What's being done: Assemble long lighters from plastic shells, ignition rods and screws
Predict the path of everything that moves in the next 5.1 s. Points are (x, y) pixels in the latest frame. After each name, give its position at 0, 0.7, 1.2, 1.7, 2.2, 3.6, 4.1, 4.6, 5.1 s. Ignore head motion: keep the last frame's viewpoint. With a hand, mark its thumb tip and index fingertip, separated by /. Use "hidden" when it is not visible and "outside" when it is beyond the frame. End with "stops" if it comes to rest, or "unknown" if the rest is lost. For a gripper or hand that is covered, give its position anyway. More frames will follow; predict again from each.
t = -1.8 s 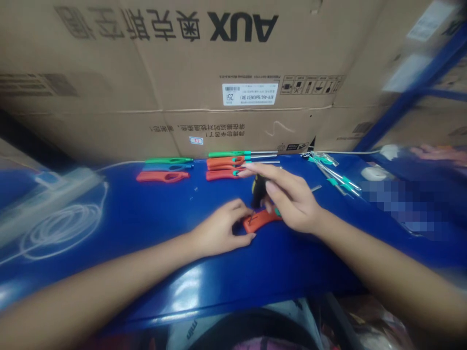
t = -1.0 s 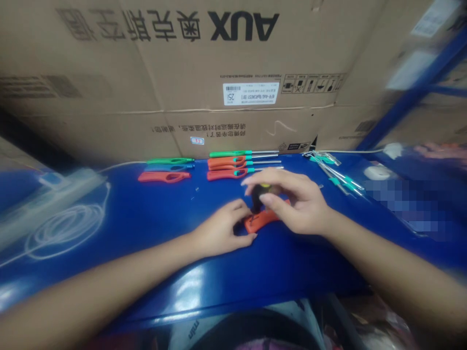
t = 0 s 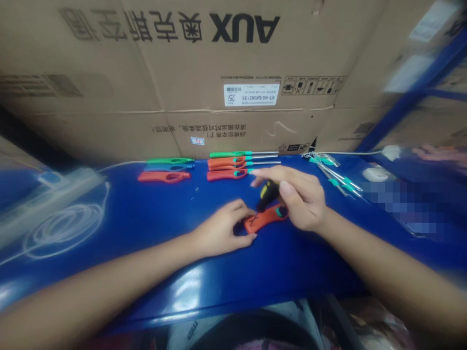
black and yellow screwdriver: (267, 194) (270, 198) (262, 205) (260, 198) (267, 206) (262, 200) (268, 201) (260, 194) (258, 203)
right hand: (280, 186)/(253, 174) (271, 189)/(257, 179) (277, 204)/(246, 191) (271, 194)/(247, 187) (260, 211)/(251, 195) (260, 204)/(248, 191) (262, 205)/(252, 189) (273, 189)/(244, 170) (261, 204)/(246, 195)

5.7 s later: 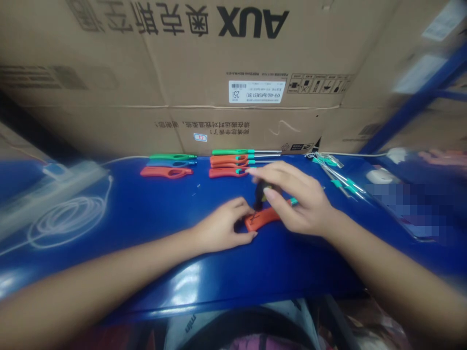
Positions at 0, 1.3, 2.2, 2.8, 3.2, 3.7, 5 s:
black and yellow screwdriver: (261, 193) (265, 196) (286, 172) (321, 144) (304, 153) (301, 176) (311, 183)
red long lighter: (266, 216) (264, 218) (265, 215) (248, 180) (232, 170) stops
red plastic shell half: (166, 171) (166, 171) (166, 171) (166, 171) (166, 171) (166, 171) (239, 205)
red plastic shell half: (166, 175) (166, 175) (166, 175) (166, 175) (166, 175) (166, 175) (240, 202)
left hand: (255, 234)/(256, 220) (256, 234)/(258, 219) (244, 231)/(246, 222) (229, 179)/(232, 178) (222, 169)/(222, 170) (216, 162)/(215, 157) (237, 223)/(235, 224)
right hand: (267, 194)/(248, 176) (262, 200)/(246, 185) (283, 171)/(282, 148) (314, 143)/(319, 138) (300, 156)/(296, 154) (301, 181)/(297, 181) (254, 221)/(246, 213)

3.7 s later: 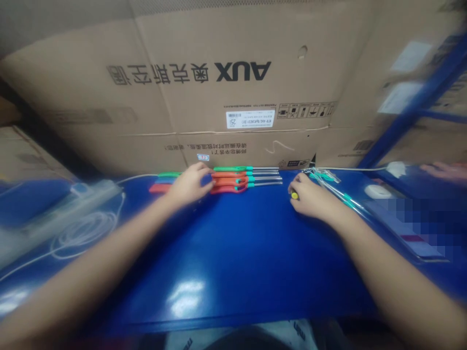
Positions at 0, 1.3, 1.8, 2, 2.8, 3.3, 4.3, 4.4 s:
black and yellow screwdriver: (294, 193) (304, 199) stops
red plastic shell half: (162, 187) (226, 222) (226, 238) (224, 235) (236, 238) (233, 241) stops
red plastic shell half: (162, 191) (228, 219) (227, 230) (226, 226) (228, 217) stops
left hand: (214, 181)/(214, 176) (230, 239)/(229, 239) (233, 245)/(241, 231) (229, 239)/(235, 218) (215, 224)/(221, 213) (226, 227)/(228, 217) (230, 242)/(240, 232) (229, 242)/(239, 232)
right hand: (294, 197)/(291, 197) (246, 237)/(238, 229) (250, 241)/(253, 240) (250, 232)/(257, 230) (259, 223)/(268, 229) (254, 232)/(266, 236) (328, 189)/(329, 187) (329, 191)/(329, 189)

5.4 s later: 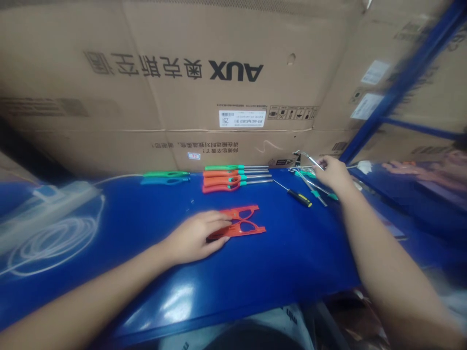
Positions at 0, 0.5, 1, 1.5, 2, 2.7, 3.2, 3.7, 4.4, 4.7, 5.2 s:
metal ignition rod with wires: (319, 166) (264, 194) (254, 221) (249, 229) (247, 229) (256, 229) (248, 233) (254, 234) (265, 220) (265, 224) (265, 227)
left hand: (225, 238)/(234, 228) (219, 229)/(229, 216) (233, 233)/(239, 217) (234, 235)/(236, 232) (239, 235)/(240, 232) (235, 237)/(245, 231) (237, 239)/(244, 237) (237, 242)/(247, 236) (227, 233)/(235, 220) (226, 229)/(234, 217) (229, 231)/(233, 228)
right hand: (313, 168)/(314, 167) (259, 196)/(259, 200) (252, 225)/(248, 225) (248, 232)/(240, 233) (247, 230)/(245, 230) (248, 234)/(254, 235) (247, 233)/(252, 239) (245, 240)/(258, 241) (255, 225)/(273, 230) (255, 230)/(274, 232) (257, 231)/(272, 234)

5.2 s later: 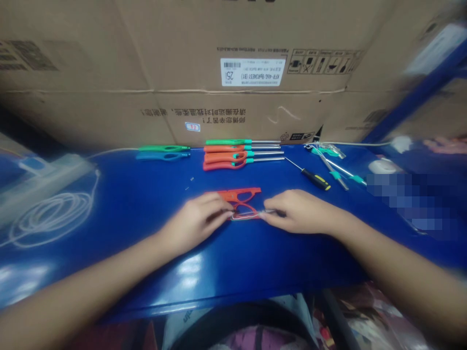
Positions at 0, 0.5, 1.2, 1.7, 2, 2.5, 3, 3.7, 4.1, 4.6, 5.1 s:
metal ignition rod with wires: (273, 212) (275, 201) (268, 210) stops
right hand: (263, 216)/(280, 220) (263, 204)/(275, 210) (261, 215)/(274, 218) (267, 211)/(270, 213) (263, 210)/(269, 214) (265, 209)/(273, 215) (263, 211)/(271, 216) (264, 212)/(258, 215) (265, 209)/(263, 214) (262, 210)/(257, 214) (261, 209)/(254, 215)

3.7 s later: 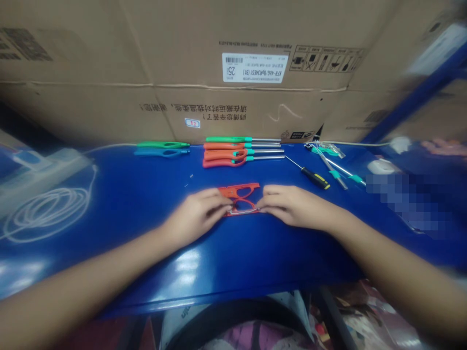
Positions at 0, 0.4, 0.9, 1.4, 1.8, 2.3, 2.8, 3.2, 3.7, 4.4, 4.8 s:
left hand: (229, 208)/(235, 205) (229, 208)/(235, 206) (228, 207)/(235, 204) (228, 207)/(235, 204) (228, 208)/(236, 205) (227, 210)/(235, 207) (223, 209)/(230, 208) (225, 208)/(227, 209) (225, 205)/(228, 206) (224, 217)/(225, 216) (227, 219)/(235, 205)
right hand: (264, 209)/(257, 213) (264, 206)/(262, 212) (262, 207)/(257, 211) (261, 207)/(253, 212) (260, 207)/(251, 201) (256, 212)/(259, 208) (250, 212)/(248, 212) (250, 215)/(252, 212) (250, 218)/(253, 215) (251, 217)/(253, 216) (250, 212)/(254, 213)

